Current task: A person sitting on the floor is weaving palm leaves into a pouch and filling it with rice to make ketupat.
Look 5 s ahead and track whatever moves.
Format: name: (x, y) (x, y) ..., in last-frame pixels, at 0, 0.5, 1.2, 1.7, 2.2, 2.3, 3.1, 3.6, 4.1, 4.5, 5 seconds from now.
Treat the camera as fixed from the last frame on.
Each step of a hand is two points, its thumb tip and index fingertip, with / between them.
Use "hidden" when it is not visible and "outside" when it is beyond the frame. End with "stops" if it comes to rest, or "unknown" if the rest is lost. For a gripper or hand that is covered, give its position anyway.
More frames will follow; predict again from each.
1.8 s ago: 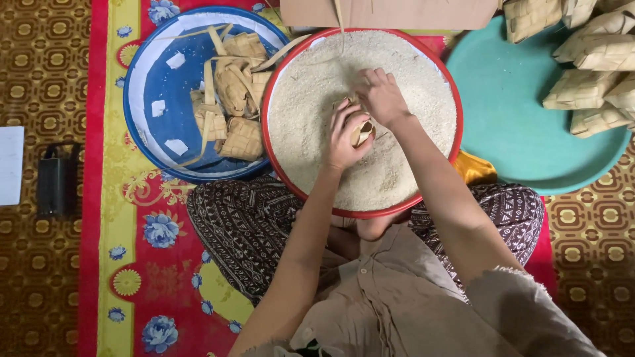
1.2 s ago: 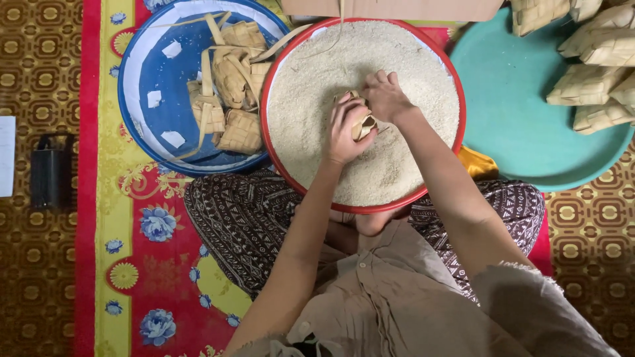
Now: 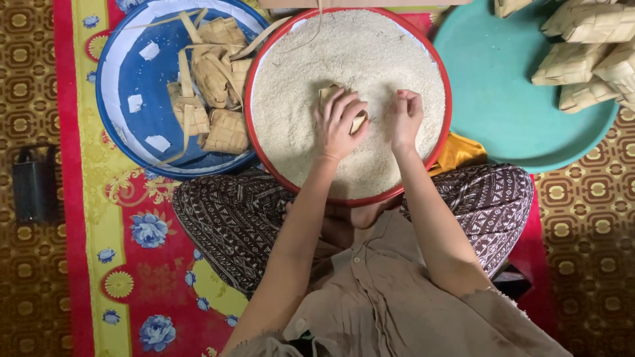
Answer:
right hand: (401, 92)/(398, 94) (406, 86)/(398, 86) (411, 77)/(392, 85) (415, 92)/(409, 92) (404, 71)/(388, 81) (411, 76)/(396, 85) (382, 78)/(368, 90) (410, 87)/(401, 91) (390, 71)/(371, 81) (413, 86)/(401, 86) (394, 74)/(383, 78)

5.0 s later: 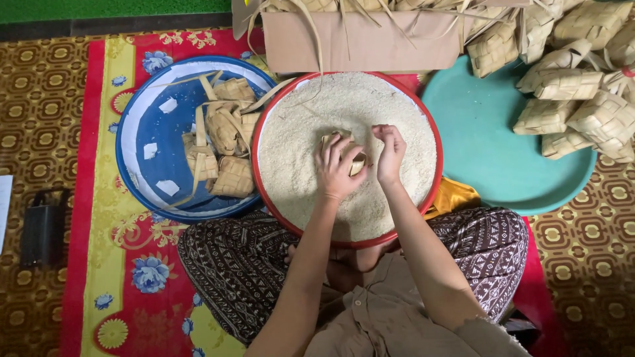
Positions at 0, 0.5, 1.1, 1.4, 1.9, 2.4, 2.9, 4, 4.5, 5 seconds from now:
right hand: (386, 127)/(376, 130) (405, 138)/(395, 138) (384, 139)/(382, 143) (397, 131)/(388, 135) (401, 141)/(395, 144) (393, 122)/(380, 131) (401, 135)/(388, 138) (399, 136)/(391, 137) (385, 121)/(371, 130) (402, 128)/(388, 134)

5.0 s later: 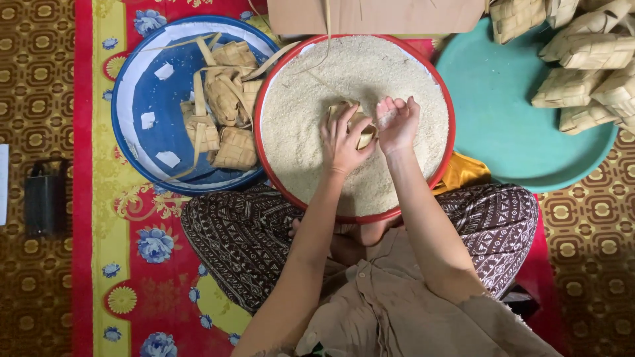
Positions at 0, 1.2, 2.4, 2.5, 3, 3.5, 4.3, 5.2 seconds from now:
right hand: (414, 97)/(399, 103) (402, 86)/(388, 97) (433, 109)/(425, 108) (438, 122)/(431, 121) (411, 98)/(402, 101) (417, 116)/(399, 109) (416, 106)/(405, 109) (409, 103)/(398, 104)

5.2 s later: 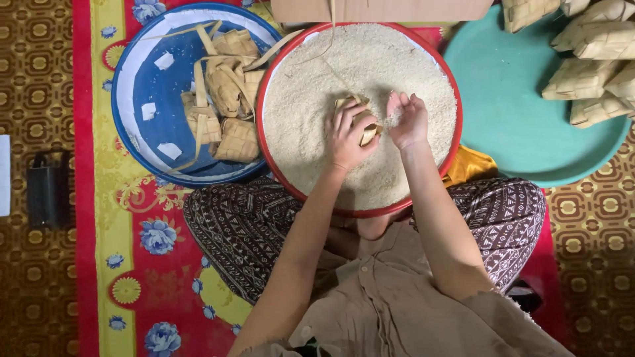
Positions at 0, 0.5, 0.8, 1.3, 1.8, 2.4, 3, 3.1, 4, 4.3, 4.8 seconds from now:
right hand: (415, 94)/(404, 95) (402, 81)/(385, 90) (411, 94)/(400, 95) (390, 83)/(375, 96) (420, 105)/(412, 104) (422, 88)/(413, 90) (413, 85)/(399, 94) (394, 85)/(379, 98) (395, 85)/(380, 97) (400, 102)/(396, 101) (405, 86)/(389, 93)

